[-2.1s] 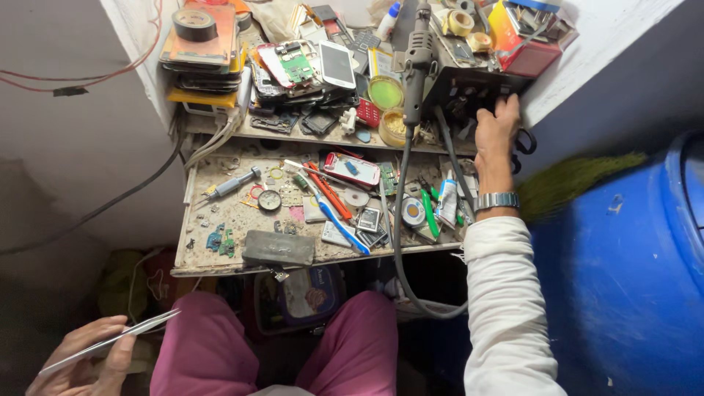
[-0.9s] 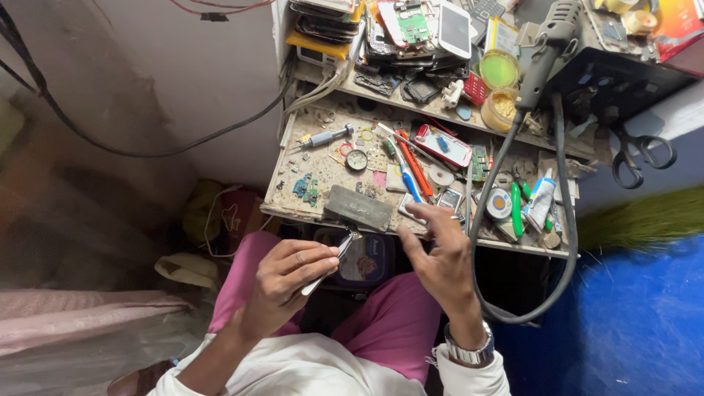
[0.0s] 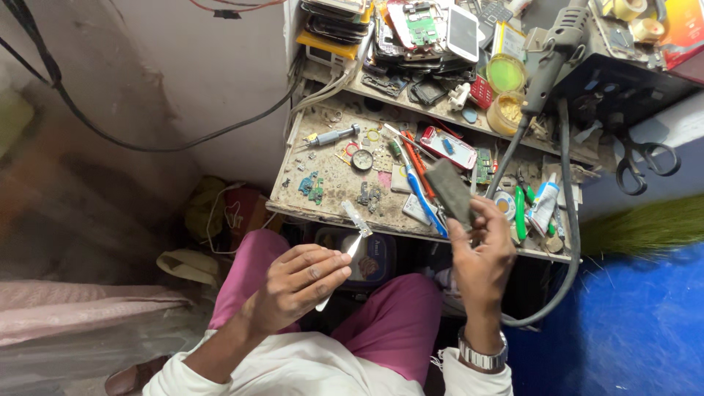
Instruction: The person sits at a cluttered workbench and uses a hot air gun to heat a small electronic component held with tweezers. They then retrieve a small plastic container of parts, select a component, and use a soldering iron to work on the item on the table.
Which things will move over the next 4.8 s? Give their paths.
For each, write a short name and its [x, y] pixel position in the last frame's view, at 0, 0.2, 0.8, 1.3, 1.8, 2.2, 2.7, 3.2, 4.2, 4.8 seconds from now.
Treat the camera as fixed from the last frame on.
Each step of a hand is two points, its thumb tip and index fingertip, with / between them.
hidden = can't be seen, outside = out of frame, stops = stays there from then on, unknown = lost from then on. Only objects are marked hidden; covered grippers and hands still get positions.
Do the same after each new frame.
metal tweezers: [341, 270] [347, 281] [229, 279] [228, 280] [227, 281] [227, 282] [404, 300] [460, 298] [453, 266] [438, 248]
grey rectangular block: [451, 192] [473, 200] [465, 197] stops
small translucent strip with metal scrap: [355, 218] [362, 223] [258, 228] hidden hidden hidden hidden hidden hidden hidden
left hand: [341, 280]/[348, 269] [341, 295]/[353, 281] [238, 281]/[235, 276] [205, 214]/[201, 211] [204, 200]/[193, 198] [249, 266]/[250, 259] [368, 330]/[374, 300] [440, 373]/[462, 352] [363, 212]/[353, 210] [365, 216]/[358, 205]
right hand: [451, 224]/[473, 204] [466, 224]/[489, 213] [457, 223]/[478, 218] [509, 294]/[513, 295] [523, 308]/[527, 309] [430, 307]/[432, 301] [423, 314]/[416, 305] [481, 310]/[471, 301] [448, 267]/[456, 260] [433, 250]/[437, 244]

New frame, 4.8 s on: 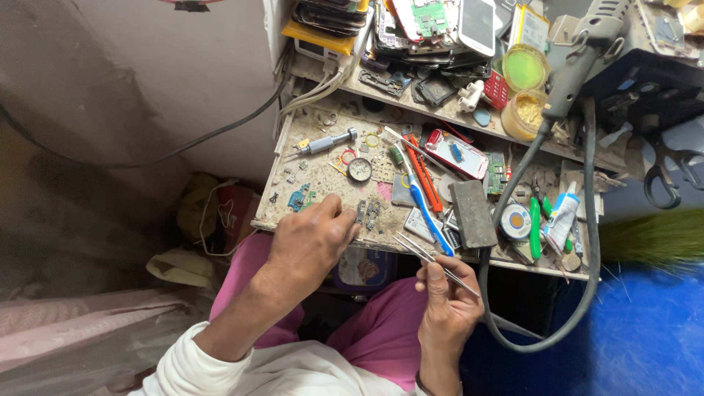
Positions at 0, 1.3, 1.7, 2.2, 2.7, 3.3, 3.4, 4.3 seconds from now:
metal tweezers: [438, 264] [422, 234] [419, 208] [419, 205] [415, 207] [399, 193] stops
left hand: [357, 230]/[350, 217] [355, 228]/[350, 220] [341, 199]/[333, 183] [352, 178]/[344, 181] [296, 333]/[294, 320] [333, 208]/[338, 196] [330, 214]/[337, 200] [326, 221]/[331, 209]
right hand: [432, 267]/[437, 258] [410, 230]/[413, 222] [406, 201]/[410, 190] [412, 205]/[416, 196] [405, 204]/[410, 194] [390, 189]/[395, 182] stops

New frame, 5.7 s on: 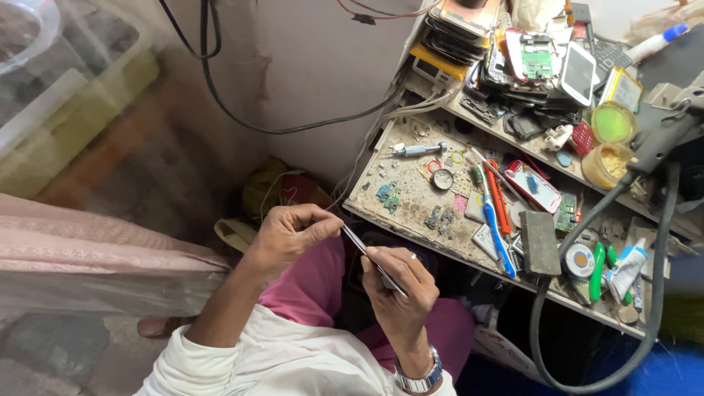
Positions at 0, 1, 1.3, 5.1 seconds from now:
metal tweezers: [374, 262] [434, 254] [495, 261] hidden
left hand: [333, 225]/[339, 225] [279, 207]/[279, 198] [270, 203]/[265, 192] unknown
right hand: [365, 256]/[374, 247] [426, 256]/[438, 248] [485, 249]/[495, 248] unknown

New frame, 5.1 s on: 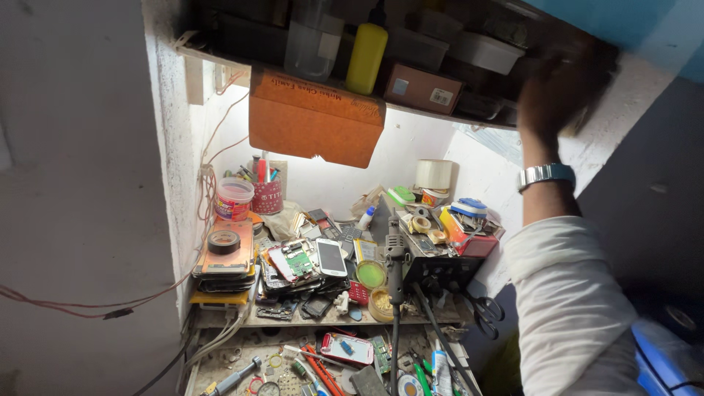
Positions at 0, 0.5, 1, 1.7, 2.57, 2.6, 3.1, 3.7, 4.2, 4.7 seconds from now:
small clear plastic parts box with hinged lid: hidden hidden [410, 229] outside outside outside outside outside outside outside
right hand: [564, 41]/[586, 16] [415, 5]/outside [417, 274]/[440, 234] outside outside outside outside outside outside outside

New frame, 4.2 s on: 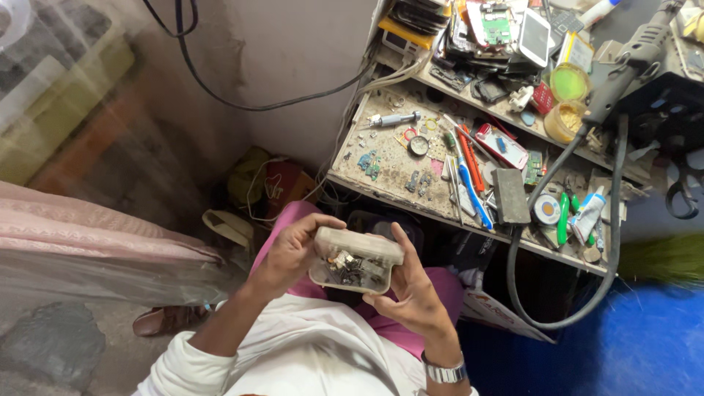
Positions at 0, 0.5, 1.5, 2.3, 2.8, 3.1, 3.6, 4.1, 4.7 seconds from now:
small clear plastic parts box with hinged lid: [354, 262] [330, 233] [327, 217] [331, 222] [324, 226] [321, 224] [327, 218] [326, 215] [322, 216]
left hand: [327, 241]/[342, 227] [300, 205]/[316, 211] [296, 191]/[312, 196] [307, 195]/[320, 202] [295, 198]/[305, 205] [291, 197]/[303, 204] [296, 191]/[306, 200] [296, 188]/[306, 200] [293, 184]/[294, 205]
right hand: [367, 300]/[391, 224] [419, 191]/[421, 176] [368, 201]/[373, 198] [348, 226]/[345, 218] [413, 177]/[416, 170] [405, 162]/[408, 156] stops

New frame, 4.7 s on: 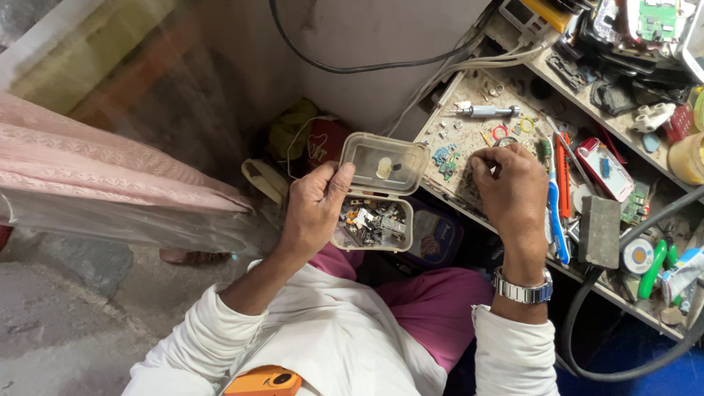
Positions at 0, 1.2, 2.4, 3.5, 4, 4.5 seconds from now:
small clear plastic parts box with hinged lid: [374, 209] [373, 209] [376, 209] [379, 209] [385, 207] [387, 201]
left hand: [350, 168]/[344, 190] [348, 168]/[342, 192] [350, 169]/[354, 184] [353, 169]/[350, 193] [359, 166]/[361, 182] [356, 168]/[356, 186]
right hand: [473, 162]/[477, 154] [485, 161]/[489, 155] [510, 149]/[520, 153] [502, 164]/[500, 152] [420, 214]/[416, 204] [362, 240]/[355, 229]

